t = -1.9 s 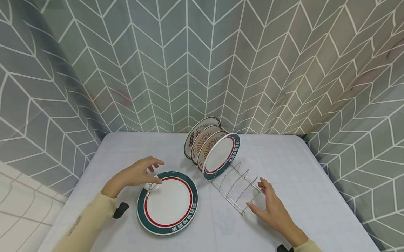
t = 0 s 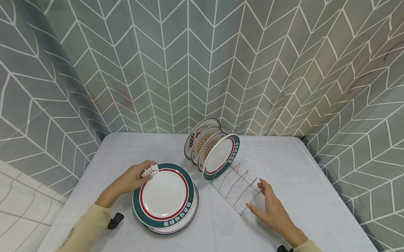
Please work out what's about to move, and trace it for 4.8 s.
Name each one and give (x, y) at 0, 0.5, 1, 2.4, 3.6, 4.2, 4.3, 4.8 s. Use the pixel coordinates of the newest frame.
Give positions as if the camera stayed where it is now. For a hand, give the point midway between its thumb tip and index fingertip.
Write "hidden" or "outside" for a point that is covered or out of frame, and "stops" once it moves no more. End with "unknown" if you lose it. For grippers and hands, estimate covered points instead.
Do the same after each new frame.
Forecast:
white plate with teal rim and red ring: (163, 195) (162, 194) (161, 176) (232, 141) (233, 158) (231, 163) stops
left hand: (152, 172) (153, 171) (150, 153) (232, 122) (236, 142) (229, 148) stops

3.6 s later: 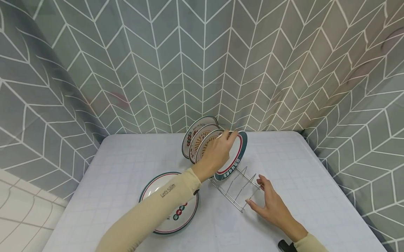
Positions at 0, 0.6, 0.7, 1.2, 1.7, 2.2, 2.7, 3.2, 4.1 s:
white plate with teal rim and red ring: (230, 155) (227, 160) (226, 161) (225, 162) (221, 161) stops
white plate with red Chinese characters: (169, 203) (169, 203) (169, 203) (169, 203) (169, 203) (169, 203) (168, 203) (168, 201) (168, 166)
left hand: (232, 140) (225, 146) (225, 147) (224, 147) (218, 153) (158, 173) (147, 191) (151, 187) (145, 148)

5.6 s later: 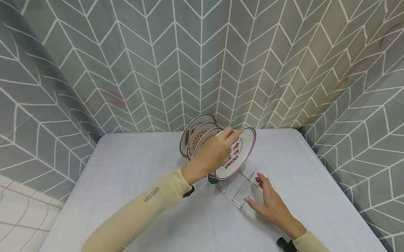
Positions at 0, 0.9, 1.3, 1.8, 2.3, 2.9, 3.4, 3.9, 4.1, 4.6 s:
white plate with teal rim and red ring: (217, 170) (217, 170) (217, 170) (217, 170) (217, 170) (217, 170) (221, 160) stops
white plate with red Chinese characters: (235, 154) (235, 166) (235, 166) (233, 166) (233, 166) (233, 166) (233, 167) (231, 170) (229, 173) (225, 177)
metal wire plate rack: (232, 184) (232, 184) (232, 184) (232, 184) (232, 184) (242, 182) (243, 186) (240, 192) (237, 195) (234, 201)
left hand: (236, 139) (235, 154) (235, 155) (252, 180) (249, 187) (244, 185) (243, 185) (239, 191) (235, 194) (227, 201)
right hand: (251, 188) (251, 188) (253, 188) (256, 179) (254, 180) (252, 183) (250, 185) (246, 192) (243, 196) (236, 204)

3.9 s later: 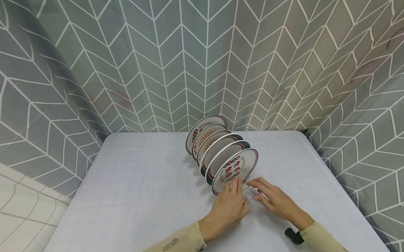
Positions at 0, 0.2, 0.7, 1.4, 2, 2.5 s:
white plate with red Chinese characters: (235, 171) (232, 173) (229, 177) (227, 179) stops
metal wire plate rack: (244, 188) (241, 192) (235, 198) (232, 200) stops
left hand: (242, 191) (238, 194) (231, 201) (224, 204) stops
right hand: (250, 193) (246, 196) (239, 204) (236, 208) (234, 210) (235, 211)

